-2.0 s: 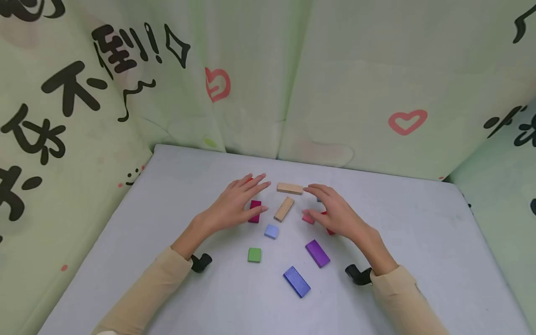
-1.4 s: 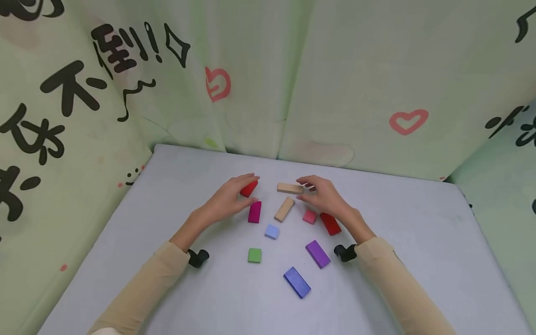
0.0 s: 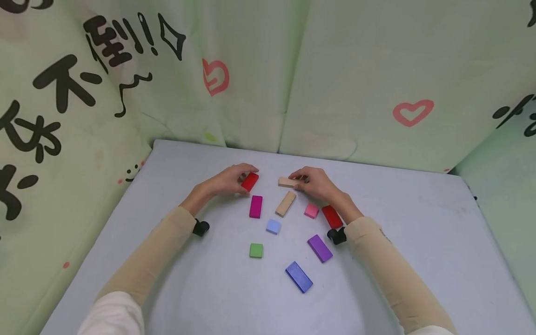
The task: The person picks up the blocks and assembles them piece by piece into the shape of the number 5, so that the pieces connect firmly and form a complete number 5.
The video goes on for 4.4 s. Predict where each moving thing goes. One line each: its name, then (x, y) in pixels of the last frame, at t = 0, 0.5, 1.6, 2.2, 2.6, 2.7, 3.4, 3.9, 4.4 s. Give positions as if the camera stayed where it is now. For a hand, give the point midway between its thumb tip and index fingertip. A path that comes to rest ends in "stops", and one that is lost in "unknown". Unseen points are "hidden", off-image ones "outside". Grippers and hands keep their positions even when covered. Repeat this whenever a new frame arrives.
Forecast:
red rectangular block: (250, 181) (250, 183) (255, 182) (265, 183) (270, 184) (271, 184) (273, 186) stops
left hand: (262, 182) (260, 183) (265, 182) (275, 183) (279, 184) (280, 185) (283, 186) stops

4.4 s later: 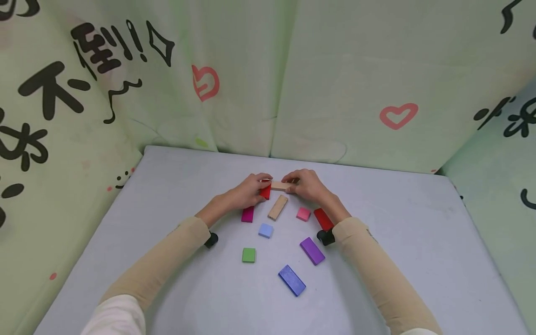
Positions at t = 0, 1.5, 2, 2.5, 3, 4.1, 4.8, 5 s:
teal square block: hidden hidden hidden (316, 195) (315, 192) (310, 190) (302, 189) (301, 189)
right hand: (291, 184) (291, 184) (298, 183) (312, 183) (320, 189) (315, 189) (308, 187) (305, 187)

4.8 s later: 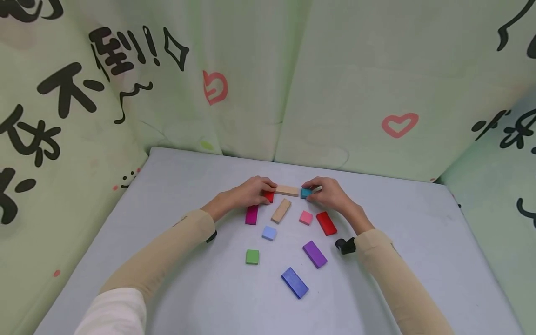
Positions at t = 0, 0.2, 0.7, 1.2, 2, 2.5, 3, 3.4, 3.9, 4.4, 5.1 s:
magenta rectangular block: (251, 215) (251, 215) (251, 215) (251, 215) (251, 215) (251, 215) (252, 212) (252, 213) (253, 213) (260, 214) (265, 213)
long plain wooden block: (281, 210) (281, 210) (281, 210) (281, 210) (281, 210) (281, 210) (281, 210) (281, 212) (285, 214) (295, 223) (294, 222)
left hand: (280, 196) (281, 196) (281, 196) (280, 196) (279, 193) (269, 202) (265, 211) (263, 212) (263, 213) (270, 213) (275, 215)
right hand: (311, 191) (309, 191) (308, 191) (307, 192) (308, 190) (307, 196) (291, 209) (288, 211) (292, 213) (302, 221) (302, 221)

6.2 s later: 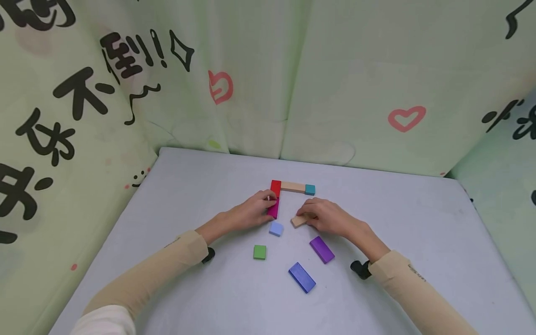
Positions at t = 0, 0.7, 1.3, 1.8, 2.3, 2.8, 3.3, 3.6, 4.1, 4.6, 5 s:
long plain wooden block: (301, 220) (301, 219) (298, 216) (291, 213) (288, 214) (288, 214) (289, 214) stops
right hand: (308, 217) (308, 217) (305, 214) (298, 212) (296, 212) (295, 213) (295, 213) (298, 213) (306, 213) (311, 218) (316, 220)

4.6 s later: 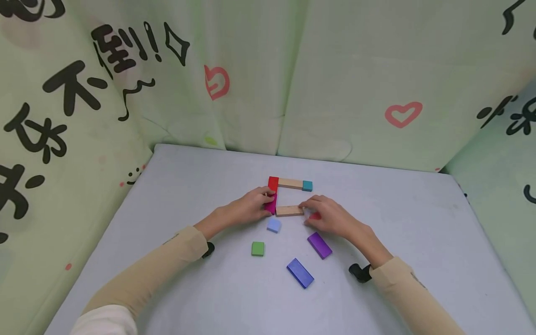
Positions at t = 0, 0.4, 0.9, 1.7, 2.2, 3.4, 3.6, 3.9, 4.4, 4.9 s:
right hand: (309, 214) (313, 216) (320, 219) (319, 219) (315, 214) (313, 213) (316, 212) (321, 214) (326, 222) (325, 236)

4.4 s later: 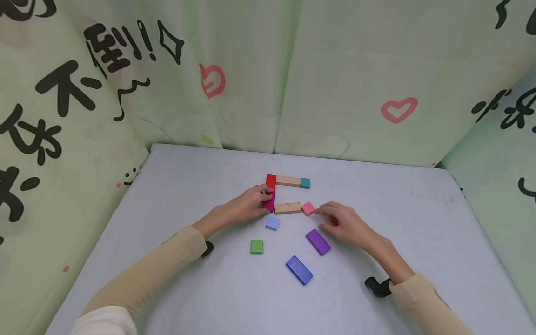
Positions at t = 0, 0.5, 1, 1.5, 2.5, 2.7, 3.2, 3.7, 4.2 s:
purple rectangular block: (318, 242) (318, 242) (318, 242) (318, 244) (316, 242) (316, 240) (317, 231) (315, 226) (314, 226)
right hand: (323, 219) (322, 233) (321, 241) (322, 242) (322, 242) (322, 239) (323, 231) (321, 227) (320, 225)

